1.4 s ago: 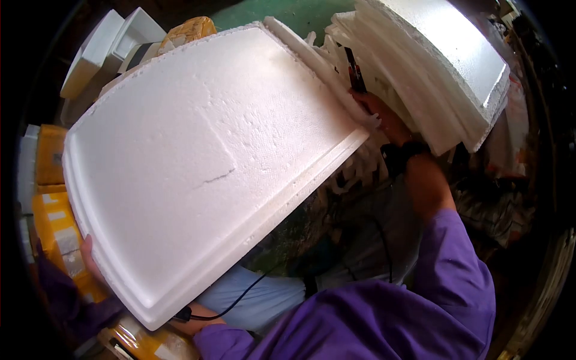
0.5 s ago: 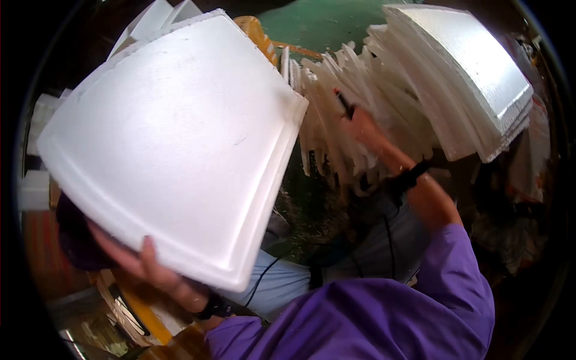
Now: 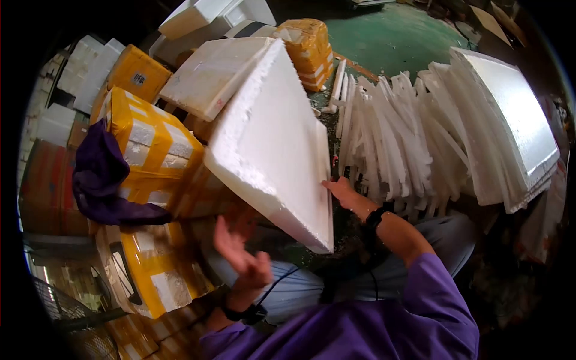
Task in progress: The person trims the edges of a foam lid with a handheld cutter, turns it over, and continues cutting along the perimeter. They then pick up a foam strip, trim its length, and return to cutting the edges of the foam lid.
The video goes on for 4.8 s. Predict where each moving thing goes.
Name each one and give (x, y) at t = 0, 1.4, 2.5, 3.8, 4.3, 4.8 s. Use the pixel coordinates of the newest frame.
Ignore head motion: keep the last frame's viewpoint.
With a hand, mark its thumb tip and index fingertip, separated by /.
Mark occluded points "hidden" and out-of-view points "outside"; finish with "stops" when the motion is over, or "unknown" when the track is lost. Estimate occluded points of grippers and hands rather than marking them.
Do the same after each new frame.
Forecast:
white foam lid: (279, 144) (293, 151) (293, 151) (296, 161) (299, 164) (302, 166)
red and black utility knife: hidden (317, 150) (317, 151) (321, 181) (321, 184) (322, 197)
left hand: (263, 249)/(217, 216) (297, 170)/(283, 141) stops
right hand: (321, 180)/(325, 184) (316, 146)/(317, 159) (315, 146)/(315, 160) (320, 175)/(319, 191) (321, 182)/(321, 197) (321, 195)/(324, 209)

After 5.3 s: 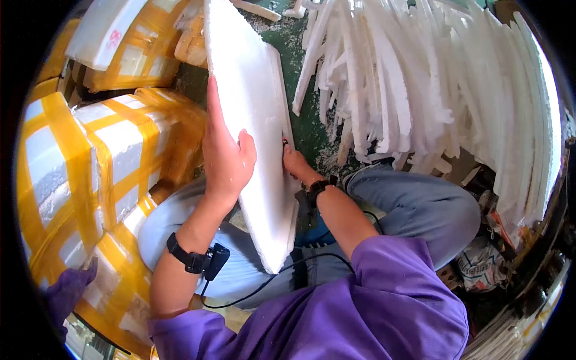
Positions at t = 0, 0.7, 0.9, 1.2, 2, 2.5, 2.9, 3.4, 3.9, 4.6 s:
white foam lid: (255, 130) (260, 142) (257, 143) (254, 133) (263, 135) (262, 139) (262, 147) (270, 150) (276, 151) (274, 141)
red and black utility knife: (285, 144) (289, 159) (290, 157) (290, 138) (291, 146) (296, 158) (301, 168) (304, 172) (306, 174) (309, 175)
left hand: (241, 128)/(214, 77) (243, 128)/(217, 78) (240, 126)/(213, 74) (231, 89)/(203, 45) (239, 79)/(216, 36) (228, 84)/(204, 34) (225, 84)/(203, 37) (231, 83)/(210, 35) (240, 80)/(224, 28) (241, 77)/(218, 34)
right hand: (287, 145)/(288, 164) (288, 158)/(291, 178) (290, 156)/(294, 176) (289, 137)/(295, 157) (293, 146)/(296, 165) (298, 155)/(307, 173) (304, 165)/(312, 183) (306, 172)/(314, 189) (306, 175)/(315, 187) (309, 177)/(317, 186)

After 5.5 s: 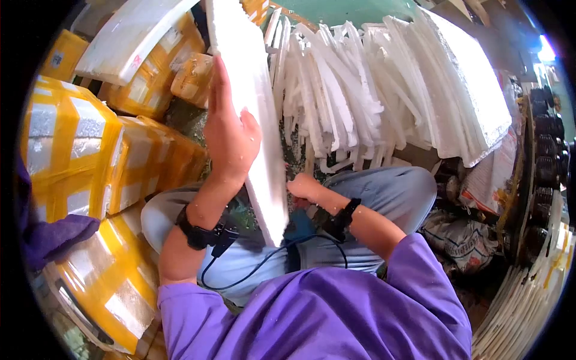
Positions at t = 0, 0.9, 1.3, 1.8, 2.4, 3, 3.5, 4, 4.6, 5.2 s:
white foam lid: (256, 117) (253, 102) (250, 104) (247, 107) (257, 93) (254, 96) (242, 87) (243, 93) (231, 75) (174, 66)
red and black utility knife: hidden (348, 85) (345, 86) (344, 92) (356, 69) (362, 63) (346, 82) (365, 70) (383, 67) (308, 106)
white foam strip: hidden hidden hidden hidden hidden hidden hidden (347, 61) (374, 54) (292, 40)
left hand: (238, 104)/(216, 54) (154, 82)/(143, 58) (154, 82)/(146, 59) (155, 83)/(146, 58) (161, 86)/(152, 51) (155, 86)/(145, 55) (145, 79)/(132, 55) (137, 79)/(129, 59) (134, 76)/(119, 57) (125, 97)/(102, 83)
right hand: (288, 184)/(294, 190) (334, 103)/(347, 105) (333, 103)/(340, 106) (332, 107)/(335, 109) (338, 80)/(348, 90) (348, 74)/(341, 81) (333, 96)/(335, 98) (358, 87)/(347, 91) (367, 74)/(378, 81) (300, 115)/(307, 115)

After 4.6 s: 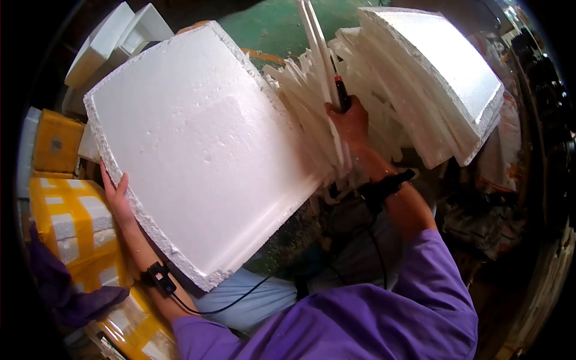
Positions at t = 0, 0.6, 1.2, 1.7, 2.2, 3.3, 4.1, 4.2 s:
white foam lid: (203, 148) (146, 167) (144, 173) (181, 206) (181, 185) (179, 171) (184, 179) (185, 177)
red and black utility knife: (341, 91) (280, 155) (271, 174) (266, 184) (262, 178) (240, 160) (248, 178) (251, 183)
white foam strip: (326, 81) (230, 120) stops
left hand: (123, 173)/(107, 157) (119, 201)/(99, 190) (170, 242)/(143, 234) (122, 247)/(124, 228) (165, 200)/(139, 168) (178, 192)/(151, 158) stops
right hand: (325, 105)/(342, 106) (273, 167)/(284, 163) (245, 194)/(250, 191) (255, 190)/(260, 181) (254, 182)/(262, 184) (239, 160)/(242, 172) (246, 179)/(251, 190) (249, 184)/(255, 195)

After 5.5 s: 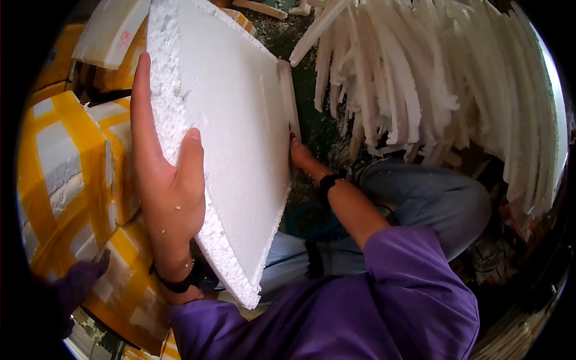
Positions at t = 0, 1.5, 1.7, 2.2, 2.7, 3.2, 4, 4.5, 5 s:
white foam lid: (225, 135) (238, 179) (242, 179) (238, 248) hidden (378, 332) (325, 219) (301, 168) hidden
red and black utility knife: (292, 136) (299, 172) (299, 171) (293, 160) (404, 86) (472, 82) (464, 65) (470, 72) (467, 75)
white foam strip: hidden hidden hidden hidden hidden (455, 51) (442, 63) (443, 80) hidden
left hand: (193, 132)/(155, 54) (198, 128)/(171, 53) (200, 131)/(175, 55) (203, 131)/(155, 55) unknown
right hand: (294, 138)/(296, 153) (298, 177)/(301, 186) (298, 181)/(300, 188) (289, 158)/(292, 177) (396, 103)/(397, 104) (455, 86)/(455, 71) (450, 77)/(442, 90) (461, 76)/(460, 85) (462, 84)/(462, 92)

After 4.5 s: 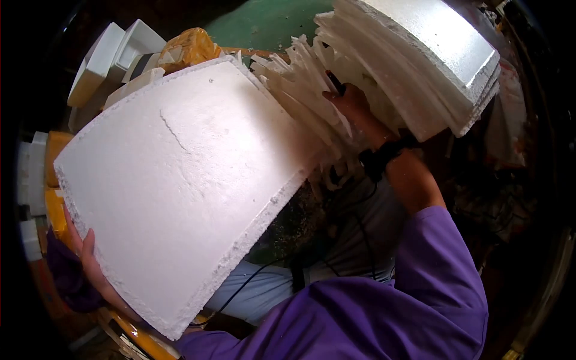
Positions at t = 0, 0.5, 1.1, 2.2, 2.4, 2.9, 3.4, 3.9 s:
white foam lid: (184, 175) (134, 99) (448, 14) (421, 19) stops
red and black utility knife: (335, 82) (337, 86) hidden (309, 112) (302, 108) (300, 93) (281, 110) (295, 88)
stained foam lid with red marking: (133, 85) (133, 85) (133, 85) (121, 113) (119, 106) (73, 123) (90, 144) (103, 211)
left hand: (83, 231)/(68, 205) (53, 205)/(41, 201) outside (133, 163)/(120, 162) (126, 152)/(120, 154) (123, 178)/(104, 188) (139, 254)/(105, 242) (71, 278)/(51, 266)
right hand: (325, 91)/(338, 96) (334, 95)/(346, 99) (313, 120)/(324, 116) (312, 121)/(323, 117) (309, 117)/(320, 115) (293, 102)/(302, 105) (277, 117)/(276, 113) (286, 103)/(279, 95)

